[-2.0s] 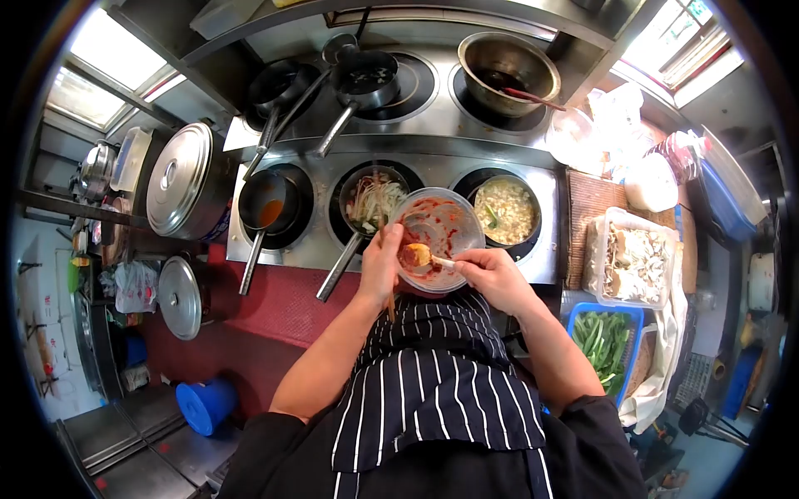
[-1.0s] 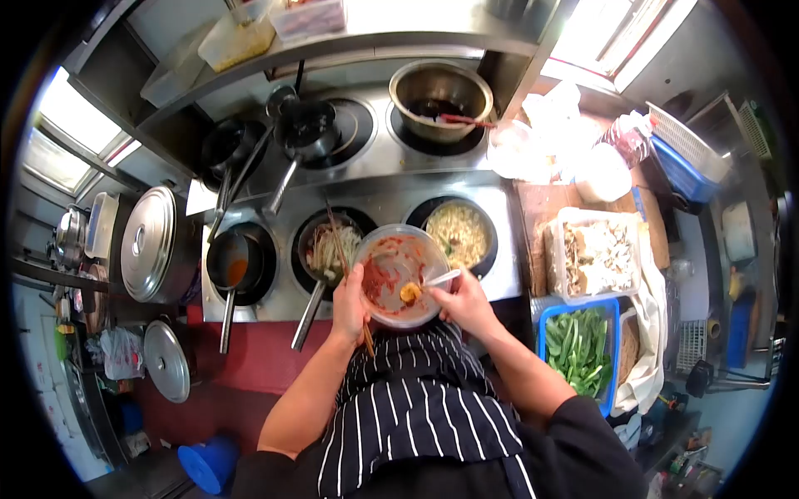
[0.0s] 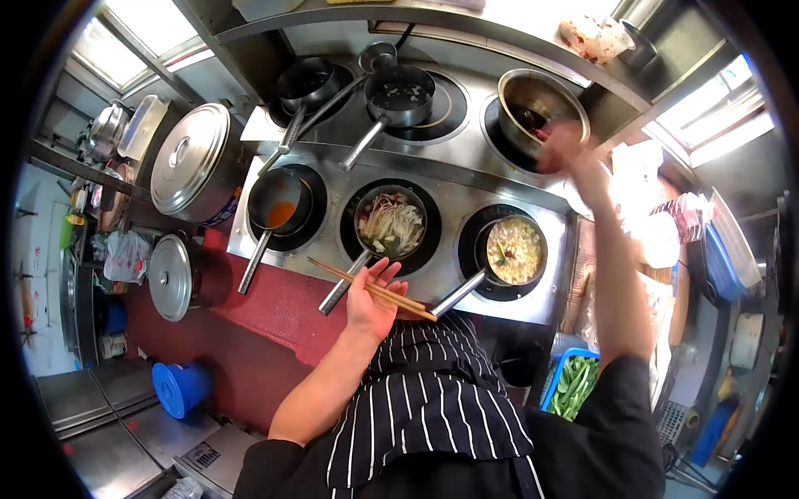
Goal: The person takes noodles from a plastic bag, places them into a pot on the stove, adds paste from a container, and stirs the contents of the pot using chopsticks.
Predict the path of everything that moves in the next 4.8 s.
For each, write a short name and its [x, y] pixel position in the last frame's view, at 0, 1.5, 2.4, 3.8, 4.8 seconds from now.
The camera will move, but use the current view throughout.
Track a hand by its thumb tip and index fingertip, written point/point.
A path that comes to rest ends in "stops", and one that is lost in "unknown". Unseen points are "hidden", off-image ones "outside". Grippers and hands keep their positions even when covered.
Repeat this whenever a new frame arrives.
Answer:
pair of wooden chopsticks: [375, 289] [559, 295] [530, 283] [548, 277] [545, 293]
left hand: [364, 268]/[385, 260] [369, 320]/[374, 323] stops
right hand: [555, 144]/[546, 143] [565, 302]/[565, 293] [535, 294]/[536, 285] [556, 280]/[554, 272] [558, 297]/[554, 287]

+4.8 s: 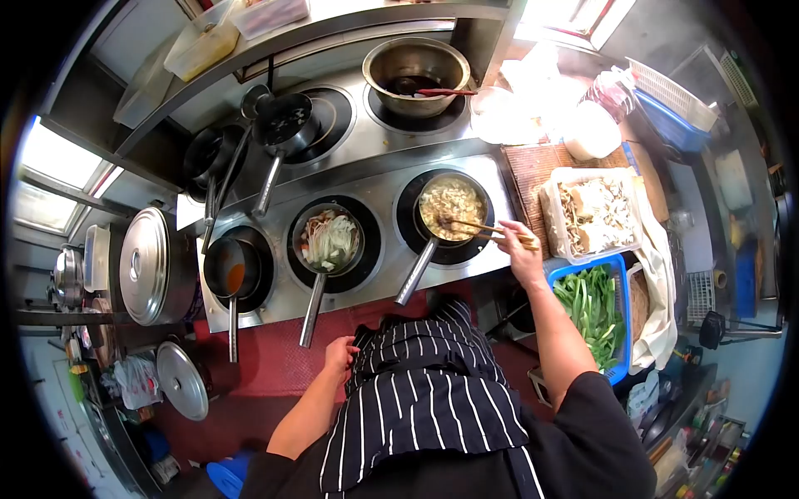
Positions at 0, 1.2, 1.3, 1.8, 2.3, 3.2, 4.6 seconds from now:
pair of wooden chopsticks: [489, 232] [507, 209] [503, 226] [458, 224] [503, 245] [507, 237] [515, 291]
left hand: [348, 338]/[354, 338] [413, 291]/[404, 279] [413, 291]/[405, 282] [407, 288]/[406, 285] [412, 294]/[411, 290] [405, 302]/[398, 293] [508, 274]/[524, 269]
right hand: [504, 229]/[496, 222] [513, 204]/[508, 197] [508, 222]/[503, 214] [470, 224]/[465, 217] [507, 241]/[503, 234] [511, 233]/[504, 227] [543, 291]/[528, 288]

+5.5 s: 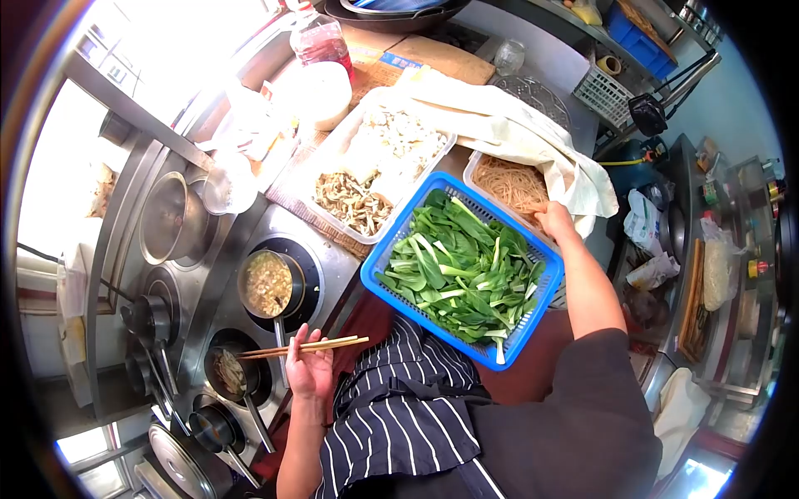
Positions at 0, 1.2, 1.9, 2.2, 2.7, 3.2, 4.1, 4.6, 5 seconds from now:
pair of wooden chopsticks: [303, 347] [276, 397] [253, 406] [258, 347] [252, 281] [260, 284] [245, 312] [261, 290] [260, 289]
handful of brown noodles: [529, 206] [267, 242] [257, 296] [257, 296] [257, 296] [257, 296] hidden hidden hidden
left hand: [292, 339]/[304, 325] [263, 392]/[273, 379] [247, 399]/[255, 385] [259, 394]/[275, 383] [305, 420]/[311, 417] [309, 422]/[315, 422] [303, 423]/[309, 420] stops
right hand: [535, 218]/[540, 213] [260, 245]/[258, 245] [262, 407]/[257, 399] [269, 330]/[271, 338] [254, 276]/[254, 273] [263, 275]/[261, 274] [247, 308]/[245, 306] [257, 284]/[256, 284] [264, 282]/[261, 279]

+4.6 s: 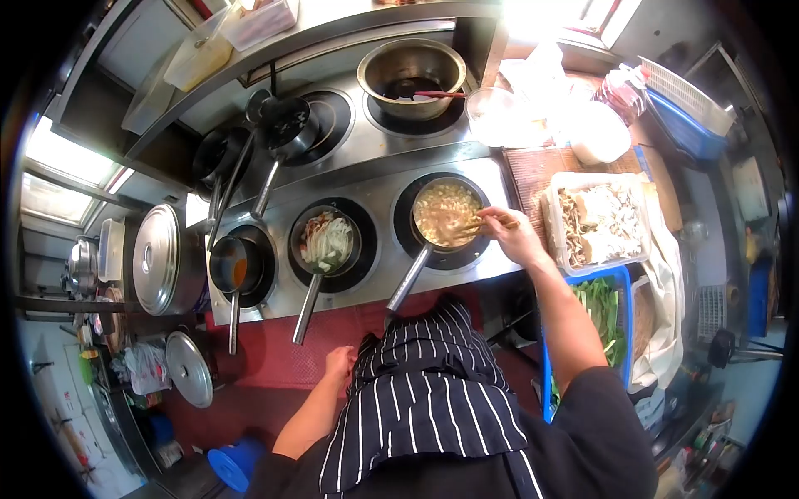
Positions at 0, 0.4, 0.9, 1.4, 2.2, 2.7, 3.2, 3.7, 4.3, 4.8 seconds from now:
pair of wooden chopsticks: [483, 226] [490, 226] [483, 233] [492, 200] [487, 224] [491, 239] [499, 231] [500, 197] [467, 231] [502, 216]
left hand: [349, 346]/[354, 347] [349, 343]/[354, 343] [352, 344]/[357, 344] [351, 341]/[356, 341] [355, 343]/[359, 343] [354, 340]/[358, 341] [356, 342]/[361, 343] [353, 342]/[358, 341] [354, 336]/[359, 337] [356, 325]/[362, 325]
right hand: [487, 220]/[481, 217] [503, 227]/[498, 221] [493, 232]/[487, 228] [502, 199]/[496, 192] [504, 219]/[496, 211] [502, 234]/[496, 225] [511, 230]/[506, 223] [502, 191]/[498, 182] [482, 224]/[474, 217] [509, 214]/[506, 207]

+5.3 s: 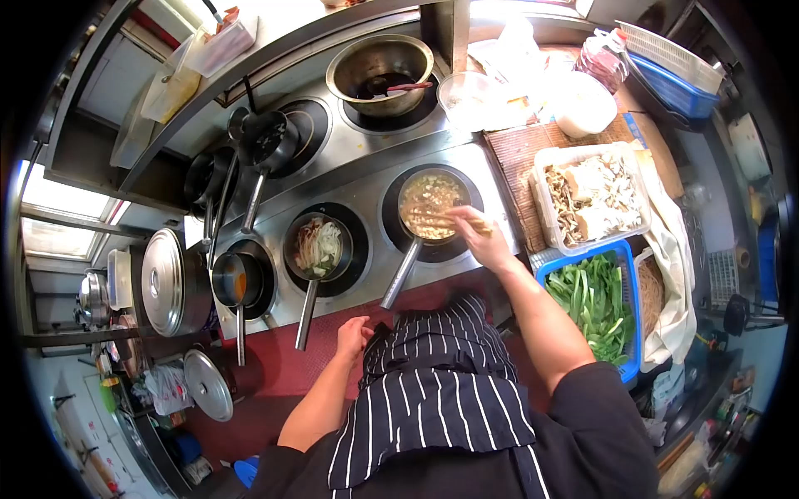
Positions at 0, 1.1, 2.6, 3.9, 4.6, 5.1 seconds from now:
pair of wooden chopsticks: [448, 221] [501, 226] [416, 354] [405, 346] [399, 340] [404, 336]
left hand: [362, 319]/[368, 319] [405, 284]/[402, 286] [408, 289]/[403, 294] [415, 289]/[411, 295] [414, 283]/[409, 290] [411, 294]/[406, 300]
right hand: [457, 221]/[451, 214] [509, 226]/[503, 217] [457, 380]/[448, 370] [445, 371]/[436, 362] [440, 365]/[431, 354] [448, 363]/[437, 352]

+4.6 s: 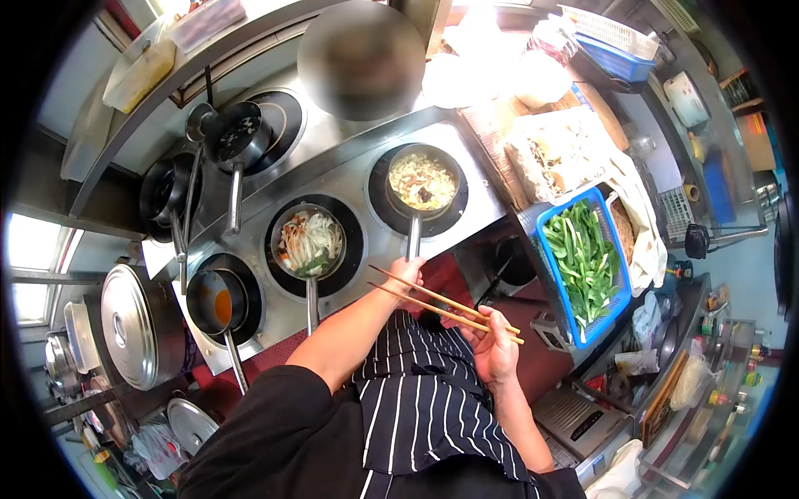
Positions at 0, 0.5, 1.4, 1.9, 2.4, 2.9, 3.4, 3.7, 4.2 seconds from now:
pair of wooden chopsticks: [447, 306] [449, 302] [434, 311] [438, 298] [346, 376] [278, 390] [352, 429] [442, 473] [522, 481]
left hand: [425, 256]/[419, 265] [425, 268]/[419, 276] [420, 266]/[416, 275] [393, 285]/[387, 277] [351, 354]/[374, 339] [289, 374]/[314, 364] [394, 446]/[406, 443] [457, 477]/[459, 471] [516, 487]/[509, 491]
right hand: [497, 316]/[484, 310] [503, 313]/[487, 307] [487, 322]/[472, 316] [498, 301]/[477, 298] [384, 347]/[367, 354] [352, 360]/[339, 370] [395, 449]/[384, 445] [449, 489]/[451, 478] outside/[438, 498]

